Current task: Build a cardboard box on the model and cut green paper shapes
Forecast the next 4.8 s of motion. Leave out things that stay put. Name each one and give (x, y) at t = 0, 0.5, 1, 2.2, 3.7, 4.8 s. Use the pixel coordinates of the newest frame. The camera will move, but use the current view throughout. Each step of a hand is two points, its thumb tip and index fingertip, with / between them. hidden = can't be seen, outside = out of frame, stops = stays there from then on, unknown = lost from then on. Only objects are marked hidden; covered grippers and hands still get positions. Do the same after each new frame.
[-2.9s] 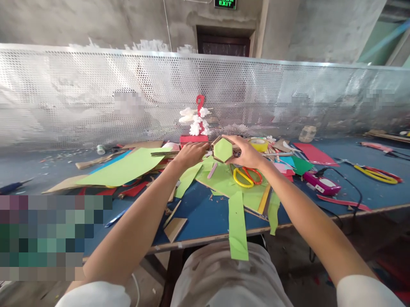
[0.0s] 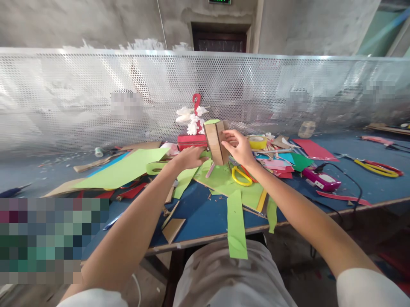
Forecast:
hexagonal cardboard model with green arm: (216, 142) (215, 145) (215, 144) (216, 144) (219, 132) (221, 133)
right hand: (221, 141)/(222, 133) (219, 144)/(218, 137) (219, 145)/(220, 138) (228, 144)/(231, 140) (224, 146)/(232, 147) (226, 147)/(231, 147)

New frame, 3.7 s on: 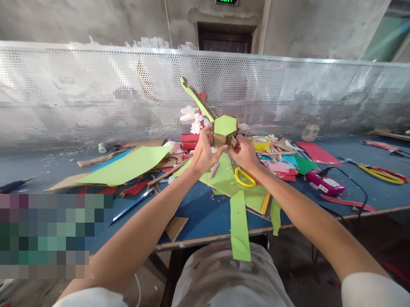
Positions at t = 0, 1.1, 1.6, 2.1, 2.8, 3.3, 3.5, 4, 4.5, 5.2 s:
hexagonal cardboard model with green arm: (225, 132) (227, 133) (227, 136) (225, 140) (225, 141) (226, 139) (226, 139) (229, 137) (229, 142) (229, 144)
left hand: (228, 147)/(215, 132) (227, 147)/(216, 133) (218, 144)/(214, 128) (216, 136)/(218, 133) (217, 141)/(214, 137) (207, 148)/(213, 137) (210, 149)/(213, 139) (211, 151)/(214, 135) (210, 152)/(224, 145) (204, 150)/(228, 150)
right hand: (228, 146)/(237, 147) (231, 147)/(235, 148) (238, 144)/(238, 147) (231, 148)/(230, 150) (232, 147)/(230, 150) (238, 143)/(238, 148) (240, 142)/(237, 146) (236, 137)/(238, 133) (235, 138)/(236, 134) (232, 141)/(235, 140)

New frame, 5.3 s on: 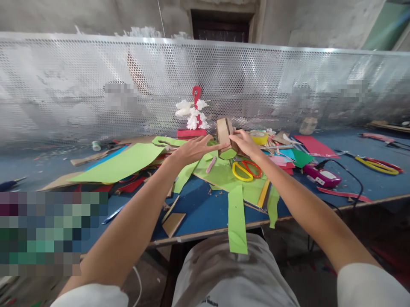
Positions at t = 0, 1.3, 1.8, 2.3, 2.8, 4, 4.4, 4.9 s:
left hand: (200, 146)/(226, 144) (198, 144)/(223, 136) (199, 145)/(221, 128) (198, 146)/(222, 129) (199, 146)/(223, 131) (206, 146)/(218, 138) (203, 147)/(223, 129) (203, 145)/(227, 132)
right hand: (229, 135)/(231, 134) (229, 131)/(232, 119) (237, 123)/(237, 124) (236, 123)/(237, 126) (237, 122)/(239, 127) (239, 121)/(242, 130) (238, 122)/(238, 128) (238, 122)/(240, 127)

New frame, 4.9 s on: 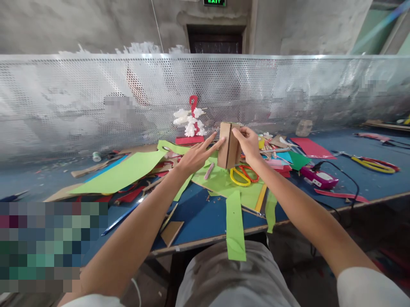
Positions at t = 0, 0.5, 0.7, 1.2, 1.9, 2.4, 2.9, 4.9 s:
hexagonal cardboard model with green arm: (229, 146) (228, 146) (228, 147) (224, 144) (226, 144) (221, 143) (223, 145) (242, 126)
left hand: (200, 152)/(223, 139) (201, 153)/(222, 138) (200, 153)/(222, 138) (196, 153)/(213, 132) (197, 151)/(218, 135) (203, 156)/(208, 137) (207, 157)/(214, 140) (179, 157)/(176, 148)
right hand: (233, 129)/(235, 133) (235, 127)/(237, 135) (234, 128)/(236, 135) (226, 135)/(231, 136) (232, 129)/(239, 139) (229, 137)/(231, 139) (226, 139)/(231, 140) (251, 131)/(255, 131)

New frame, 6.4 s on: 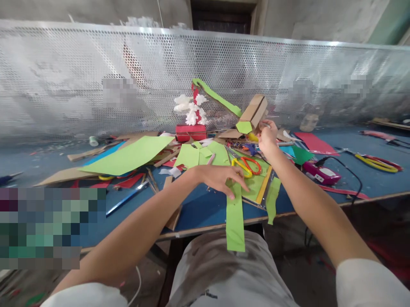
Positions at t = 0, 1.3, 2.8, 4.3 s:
hexagonal cardboard model with green arm: (252, 114) (238, 123) (241, 115) (245, 111)
large light green paper sheet: (130, 155) (121, 159) (210, 153) (229, 164)
left hand: (238, 202)/(248, 193) (169, 144)/(163, 136) (208, 123)/(211, 113) (215, 112)/(210, 116)
right hand: (258, 124)/(264, 122) (247, 130)/(250, 128) (247, 132)/(252, 129) (245, 128)/(252, 127)

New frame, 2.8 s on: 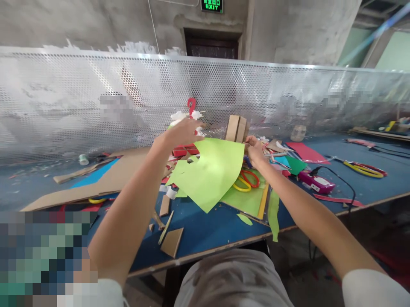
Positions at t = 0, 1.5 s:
large light green paper sheet: (210, 171) (230, 182)
left hand: (205, 138)/(207, 128) (211, 128)/(206, 132)

